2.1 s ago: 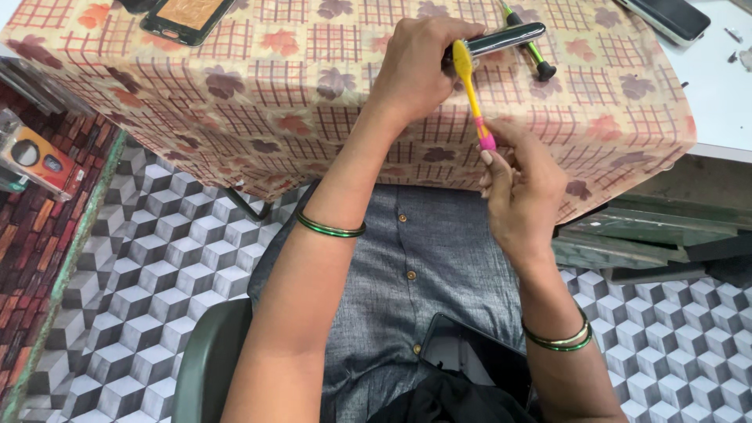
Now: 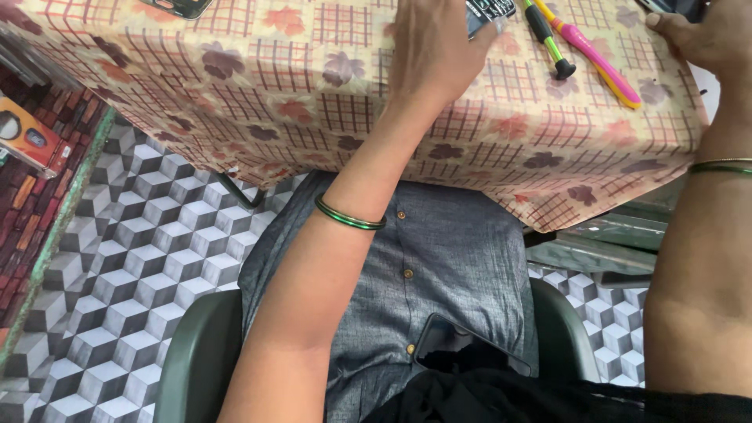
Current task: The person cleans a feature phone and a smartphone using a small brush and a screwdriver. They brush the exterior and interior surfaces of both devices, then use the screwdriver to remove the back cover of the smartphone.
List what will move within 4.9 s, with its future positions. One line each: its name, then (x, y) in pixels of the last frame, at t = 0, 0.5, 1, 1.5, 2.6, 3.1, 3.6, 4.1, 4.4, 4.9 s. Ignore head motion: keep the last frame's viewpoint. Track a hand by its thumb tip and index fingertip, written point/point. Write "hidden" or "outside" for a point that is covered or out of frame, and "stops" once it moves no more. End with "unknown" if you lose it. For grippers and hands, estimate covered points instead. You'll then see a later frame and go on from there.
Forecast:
white-edged smartphone with exposed interior: (670, 7) (656, 11) (634, 19) (510, 23) (523, 14) (515, 22) (505, 16) (494, 17) (517, 15) (528, 8)
right hand: (656, 22)/(688, 16) (695, 0)/(704, 3) outside/(618, 5) outside (573, 25)/outside (556, 23)/(562, 5) (533, 38)/(543, 21) (534, 57)/(544, 32) (590, 16)/(581, 10) outside

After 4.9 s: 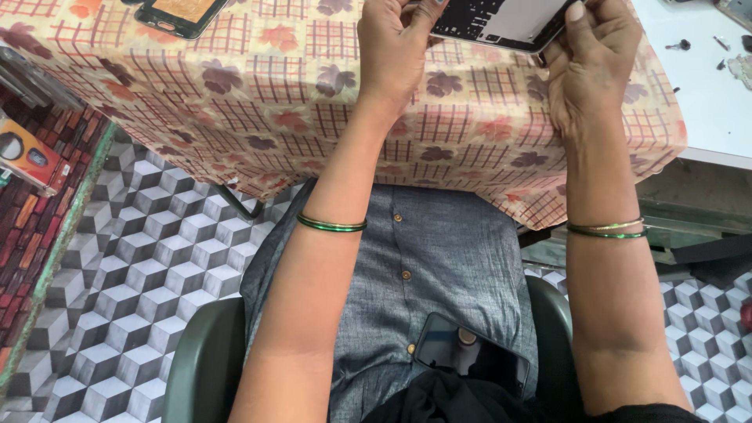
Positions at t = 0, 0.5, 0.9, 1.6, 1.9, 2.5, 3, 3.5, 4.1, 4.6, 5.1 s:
yellow and pink toothbrush: hidden hidden hidden (555, 33) (543, 41) (483, 44) (480, 52) (476, 60) (539, 79) (531, 99) (512, 108)
white-edged smartphone with exposed interior: (498, 14) (492, 22) (492, 24) (467, 19) (463, 16) (476, 15) (474, 15) (472, 15) (461, 14) stops
left hand: outside/(445, 4) outside/(452, 13) outside/(452, 5) (415, 3)/outside (420, 8)/outside (431, 12)/outside (428, 11)/outside (426, 6)/outside outside stops
right hand: outside (552, 3)/outside (551, 0)/outside (584, 59)/(586, 56) (553, 80)/(557, 64) (497, 87)/(500, 58) (488, 99)/(492, 72) (486, 110)/(494, 82) (537, 128)/(545, 104) (526, 144)/(537, 118) (519, 157)/(525, 132)

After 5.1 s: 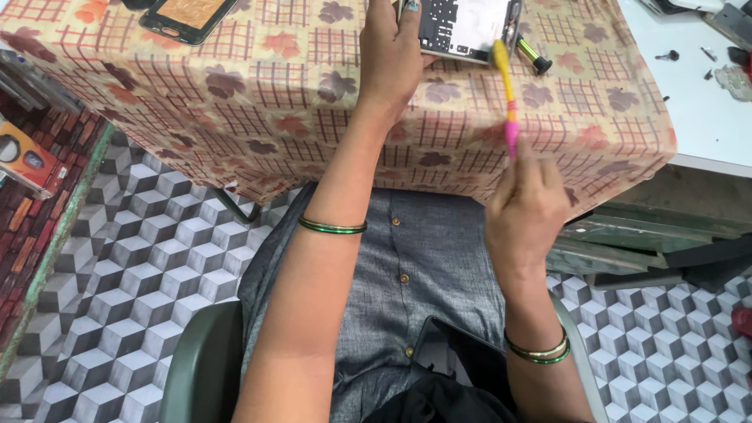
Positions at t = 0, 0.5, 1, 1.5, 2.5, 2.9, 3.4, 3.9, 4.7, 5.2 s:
yellow and pink toothbrush: (511, 115) (524, 109) (498, 112) (456, 113) (434, 102) (462, 71) (540, 82) (526, 107) (611, 10) (610, 9)
white-edged smartphone with exposed interior: (461, 22) (459, 25) (455, 25) (467, 27) (469, 31) (466, 32) (467, 24) (465, 17) (490, 35) (488, 45)
left hand: (412, 2)/outside (417, 4)/outside (414, 2)/outside outside/(438, 10) outside (434, 7)/outside (426, 10)/outside (420, 5)/outside (437, 14)/outside (459, 16)/outside
right hand: (518, 163)/(524, 138) (526, 159)/(530, 132) (512, 164)/(515, 135) (477, 168)/(477, 134) (436, 156)/(446, 119) (463, 123)/(474, 86) (531, 129)/(542, 101) (512, 154)/(525, 124) (554, 52)/(566, 41) (530, 64)/(548, 53)

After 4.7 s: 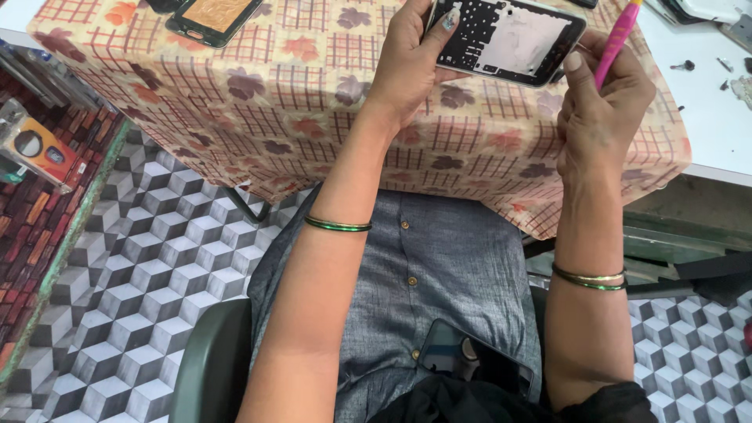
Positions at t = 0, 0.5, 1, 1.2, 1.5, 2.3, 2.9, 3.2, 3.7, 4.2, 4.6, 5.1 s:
yellow and pink toothbrush: (629, 16) (627, 16) (531, 81) (548, 83) (522, 90) (491, 110) (484, 126) (539, 116) (569, 95) (532, 123) (556, 110) (497, 78)
white-edged smartphone with exposed interior: (505, 39) (503, 49) (507, 49) (505, 47) (501, 41) (499, 37) (494, 30) (493, 26) (493, 30) (485, 21) (490, 22) (503, 33)
left hand: (452, 17)/outside (476, 20)/outside (459, 2)/(462, 7) (453, 3)/outside (445, 9)/(462, 0) (441, 11)/(461, 1) (440, 4)/(464, 2) outside (430, 9)/outside (423, 3)/outside (426, 2)/outside (441, 5)/outside
right hand: (570, 57)/(581, 47) (545, 69)/(563, 58) (546, 119)/(551, 90) (542, 131)/(554, 103) (517, 130)/(527, 103) (489, 149)/(499, 127) (494, 161)/(503, 134) (538, 152)/(549, 131) (563, 135)/(577, 112) (529, 160)/(539, 137) (550, 148)/(559, 126) (503, 121)/(512, 93)

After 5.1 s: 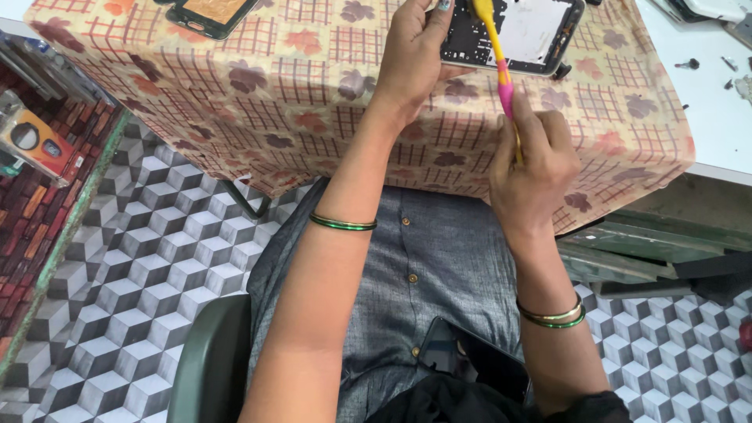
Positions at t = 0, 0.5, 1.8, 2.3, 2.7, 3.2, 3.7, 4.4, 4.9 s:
yellow and pink toothbrush: (503, 75) (503, 118) (628, 19) (626, 36) (649, 15) (580, 47) (584, 52) stops
white-edged smartphone with exposed interior: (509, 31) (508, 26) (513, 46) (502, 40) (495, 27) (497, 30) (492, 32) (504, 52) (509, 45)
left hand: (447, 2)/outside outside (455, 6)/(472, 1) (477, 6)/outside (475, 15)/outside (473, 5)/outside outside (474, 21)/(497, 32) (472, 15)/(494, 5)
right hand: (508, 119)/(517, 90) (507, 154)/(516, 133) (571, 64)/(591, 55) (548, 69)/(567, 68) (653, 29)/(646, 26) (594, 46)/(582, 20) (555, 58)/(549, 43) (552, 49)/(543, 44) (572, 27)/(558, 32)

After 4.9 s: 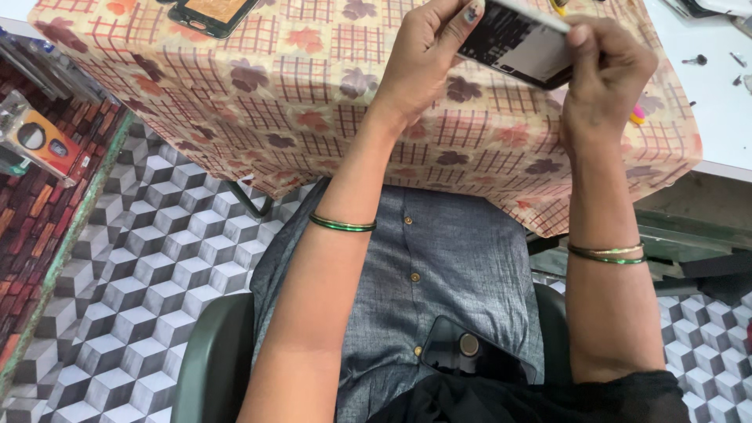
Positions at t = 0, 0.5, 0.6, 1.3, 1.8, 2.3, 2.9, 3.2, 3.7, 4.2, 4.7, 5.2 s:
white-edged smartphone with exposed interior: (512, 41) (523, 35) (526, 38) (488, 28) (470, 26) (472, 32) (484, 37) (481, 37) (473, 34) (486, 39) stops
left hand: (475, 11)/(498, 0) (473, 14)/(496, 1) (480, 20)/(498, 2) (506, 71)/outside (503, 61)/outside (501, 63)/outside (500, 61)/outside (502, 65)/outside (500, 60)/(471, 5) (493, 62)/(472, 1) stops
right hand: (576, 23)/(562, 28) (583, 10)/(559, 19) (583, 10)/(559, 17) (516, 22)/outside (476, 50)/(481, 36) (476, 52)/(482, 43) (480, 57)/outside (477, 51)/(490, 7) (486, 54)/(487, 38) (473, 69)/(482, 15) (469, 70)/(482, 8) (473, 72)/(519, 48)

